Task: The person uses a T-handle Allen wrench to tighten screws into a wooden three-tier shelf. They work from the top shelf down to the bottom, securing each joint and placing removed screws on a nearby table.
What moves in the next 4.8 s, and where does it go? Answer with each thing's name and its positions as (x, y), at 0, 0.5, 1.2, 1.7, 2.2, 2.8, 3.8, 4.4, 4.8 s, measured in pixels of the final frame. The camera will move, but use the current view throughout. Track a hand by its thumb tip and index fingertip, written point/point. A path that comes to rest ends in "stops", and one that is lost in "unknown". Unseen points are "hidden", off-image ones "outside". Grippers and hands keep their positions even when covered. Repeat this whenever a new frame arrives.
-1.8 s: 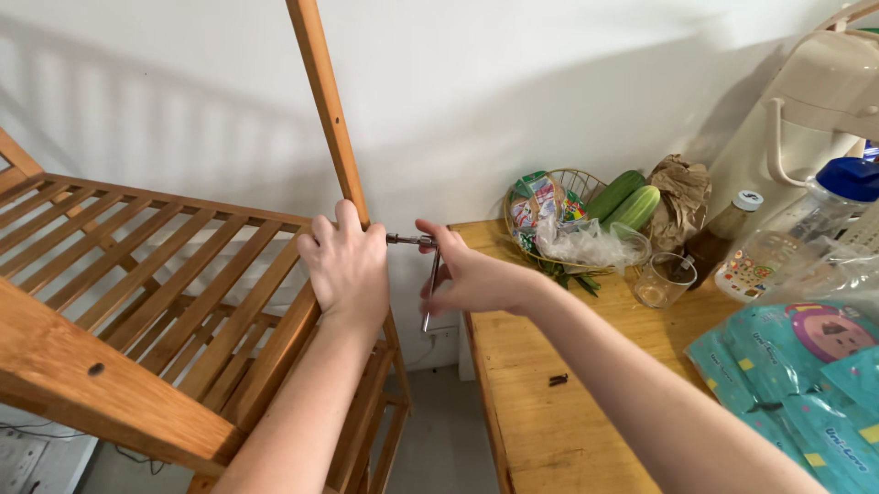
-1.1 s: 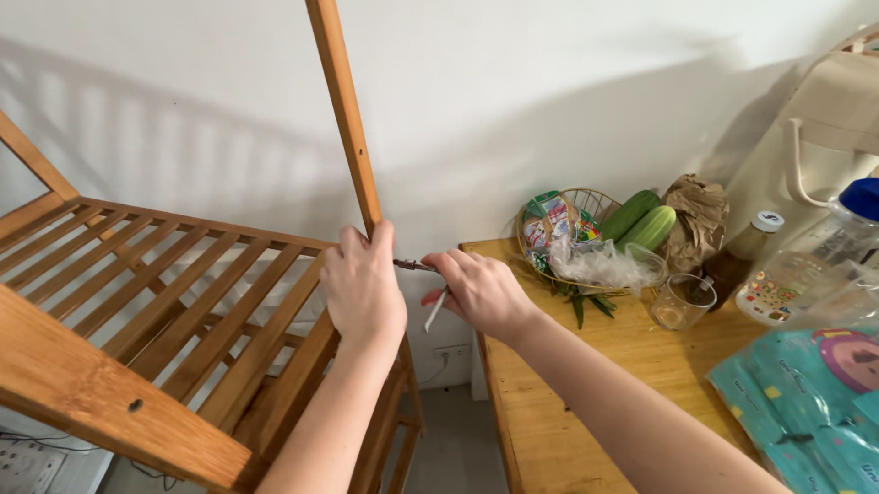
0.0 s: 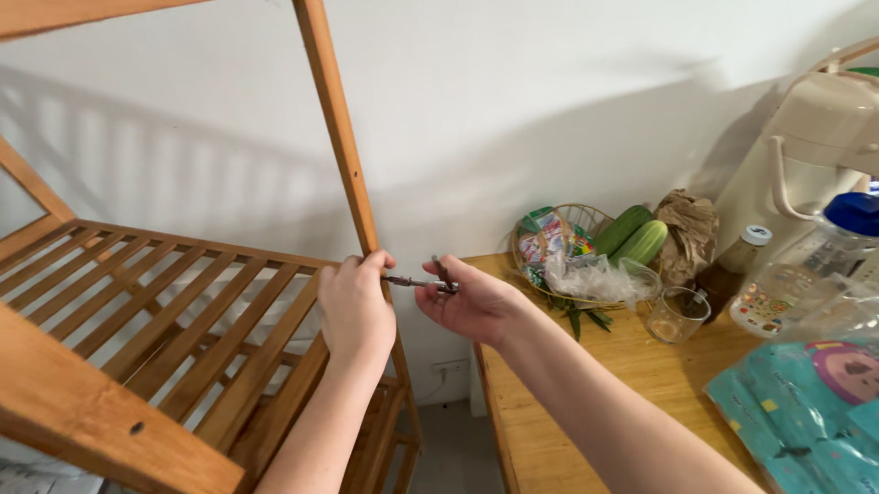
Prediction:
metal T-handle Allen wrench: (437, 284) (413, 289) (443, 289) (449, 284) (428, 291) (447, 294) (450, 291) (454, 300) (460, 299)
small dark screw: (387, 279) (396, 283) (407, 285) (402, 283) (400, 283) (410, 286) stops
left hand: (372, 295)/(386, 267) (382, 288)/(399, 273) (393, 295)/(401, 287) (395, 290)/(400, 283) (396, 292)/(399, 292) (392, 298)/(396, 293) (401, 292)/(400, 289) stops
right hand: (443, 259)/(433, 269) (458, 309)/(425, 295) (469, 263)/(447, 285) (447, 288)/(446, 215) (453, 293)/(435, 305) (457, 311)/(445, 276) (451, 281)/(453, 238) (435, 357)/(424, 349) (449, 366)/(451, 332)

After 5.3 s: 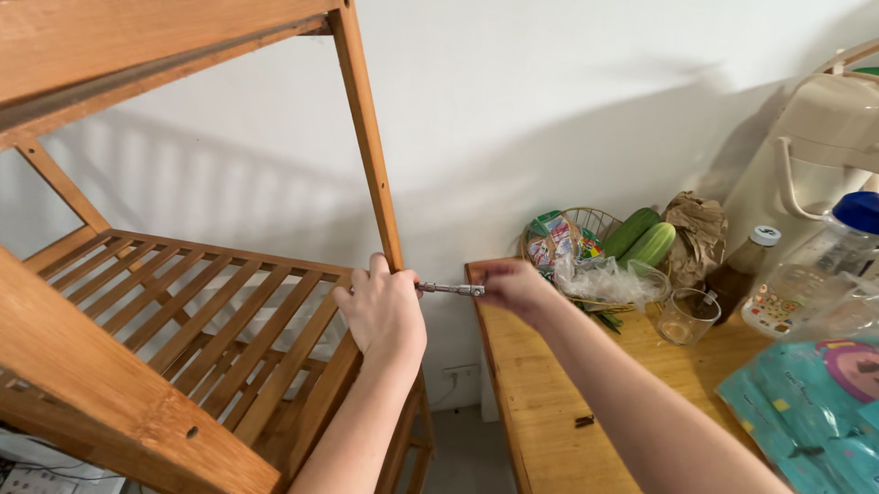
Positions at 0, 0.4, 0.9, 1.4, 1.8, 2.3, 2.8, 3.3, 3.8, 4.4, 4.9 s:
left hand: (410, 296)/(412, 296) (407, 301)/(413, 300) (409, 296)/(413, 294) (405, 295)/(411, 287) (407, 296)/(408, 295) (400, 302)/(406, 293) (399, 308)/(408, 293) (398, 295)/(404, 288) (396, 295)/(402, 293) (395, 298)/(403, 293) (396, 311)/(402, 298)
right hand: (483, 284)/(471, 268) (470, 265)/(458, 221) (476, 305)/(468, 300) (474, 327)/(474, 312) (485, 289)/(473, 278) (471, 276)/(484, 222) (494, 289)/(462, 304) (463, 353)/(487, 316) (492, 287)/(486, 277) (467, 267)/(480, 206) (463, 303)/(460, 293)

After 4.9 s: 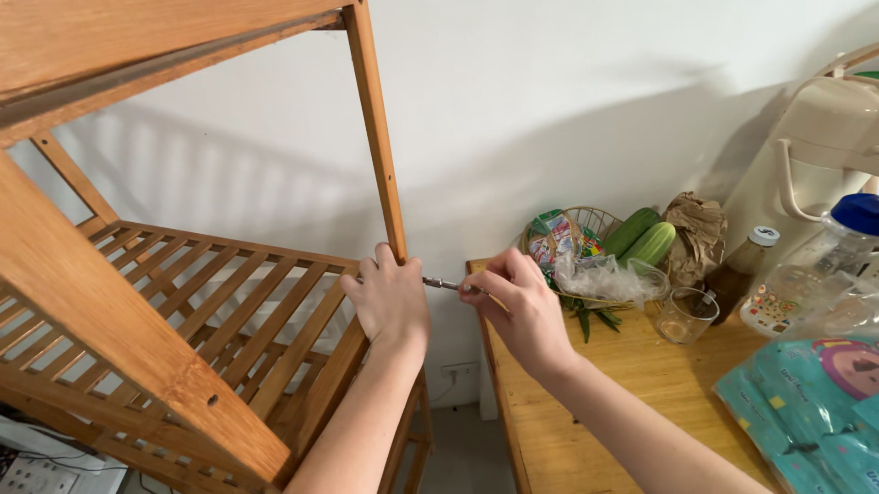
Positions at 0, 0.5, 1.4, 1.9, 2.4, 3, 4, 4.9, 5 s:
metal T-handle Allen wrench: (453, 285) (466, 284) (471, 286) (480, 278) (469, 295) (476, 297) (468, 285) (465, 299) (466, 298)
left hand: (403, 303)/(409, 290) (403, 290)/(408, 285) (404, 283)/(410, 283) (402, 288)/(412, 282) (403, 288)/(410, 285) (404, 285)/(410, 285) (401, 292)/(409, 288) stops
right hand: (471, 295)/(468, 285) (476, 301)/(461, 304) (474, 298)/(469, 300) (478, 284)/(490, 249) (483, 317)/(480, 309) (489, 305)/(473, 300) (487, 297)/(480, 280) (483, 302)/(471, 299) (481, 302)/(475, 299)

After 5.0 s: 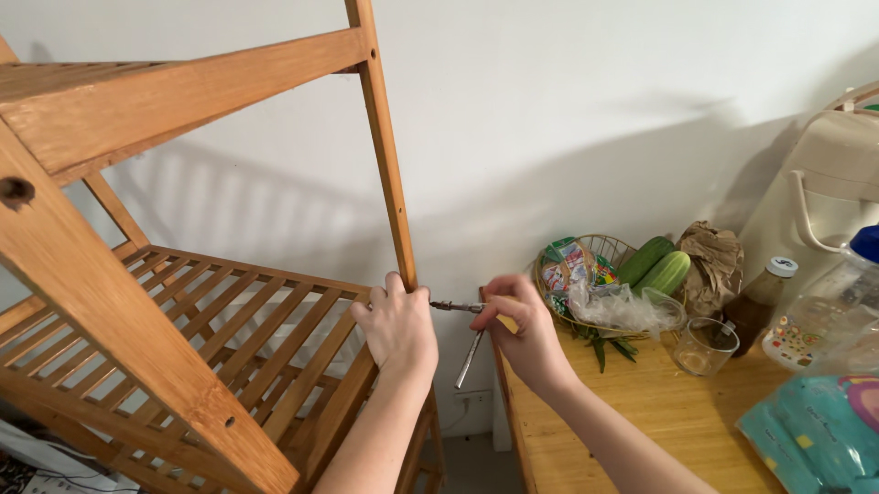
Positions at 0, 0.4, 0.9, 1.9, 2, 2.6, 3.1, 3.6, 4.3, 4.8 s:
metal T-handle Allen wrench: (475, 322) (485, 323) (483, 311) (485, 307) (478, 310) (491, 298) (533, 313) (622, 359) (670, 398) (740, 417)
small dark screw: (434, 305) (437, 304) (443, 306) (453, 307) (452, 309) (457, 305) (481, 324) (566, 393) (603, 399) hidden
left hand: (412, 317)/(419, 313) (417, 313)/(420, 313) (420, 313)/(421, 315) (427, 310)/(434, 303) (425, 311)/(432, 302) (430, 314)/(438, 296) (477, 322)/(475, 320) (560, 393)/(562, 396) (593, 388)/(591, 402) (552, 410)/(552, 409)
right hand: (491, 326)/(484, 323) (496, 314)/(476, 313) (485, 319)/(477, 301) (495, 318)/(487, 275) (500, 307)/(493, 278) (500, 304)/(497, 284) (541, 299)/(545, 300) (613, 371)/(625, 373) (658, 404)/(676, 408) (730, 415)/(749, 413)

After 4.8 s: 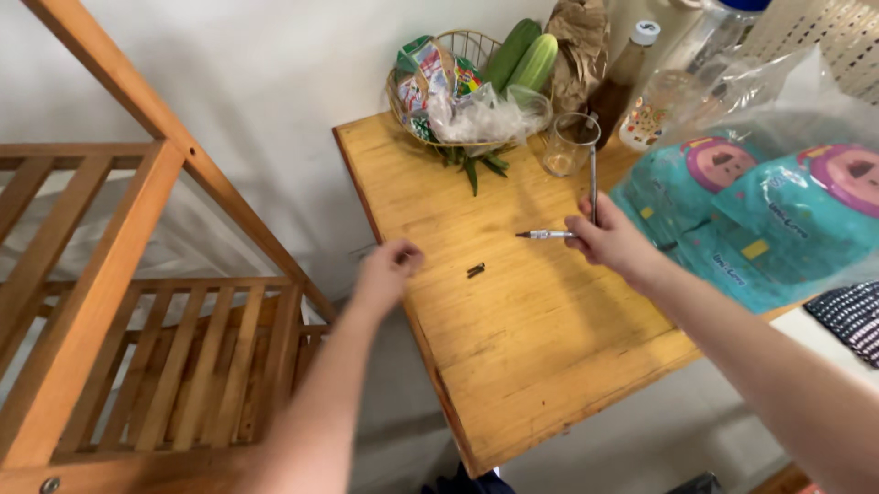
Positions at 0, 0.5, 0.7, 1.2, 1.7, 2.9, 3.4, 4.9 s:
metal T-handle Allen wrench: (580, 220) (542, 240) (540, 239) (523, 250) (445, 249) (257, 326) (264, 327) (166, 407)
left hand: (415, 257)/(418, 256) (460, 265)/(464, 259) (459, 266)/(466, 257) (427, 273)/(431, 267) (285, 258)/(283, 253) (0, 466)/outside (64, 440)/(25, 420) (56, 445)/(4, 430)
right hand: (572, 219)/(587, 214) (527, 243)/(544, 242) (526, 243)/(543, 243) (510, 258)/(522, 256) (431, 254)/(442, 257) (228, 354)/(248, 340) (235, 355)/(257, 341) (227, 454)/(190, 446)

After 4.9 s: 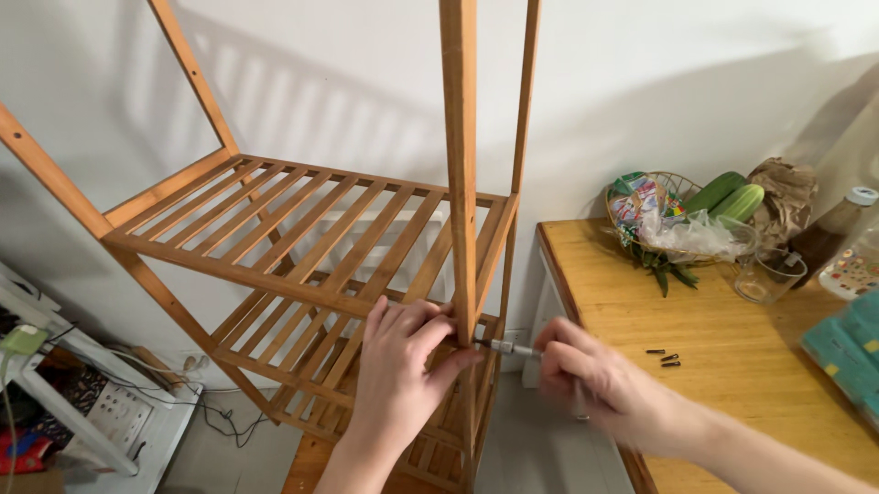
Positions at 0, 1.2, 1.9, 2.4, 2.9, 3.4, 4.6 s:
metal T-handle Allen wrench: (529, 354) (580, 360) (584, 348) (577, 347) (546, 343) (560, 353) (569, 348)
small dark screw: (477, 342) (492, 334) (500, 326) (494, 328) (498, 333) (487, 335) (499, 333)
left hand: (478, 353)/(452, 335) (493, 350)/(467, 322) (495, 343)/(474, 317) (469, 343)/(481, 319) (458, 335)/(471, 309) (452, 333)/(463, 308) (471, 321)/(469, 313)
right hand: (558, 401)/(554, 381) (569, 384)/(576, 343) (568, 382)/(573, 328) (568, 351)/(571, 328) (591, 325)/(601, 354) (564, 355)/(586, 363) (551, 397)/(570, 344)

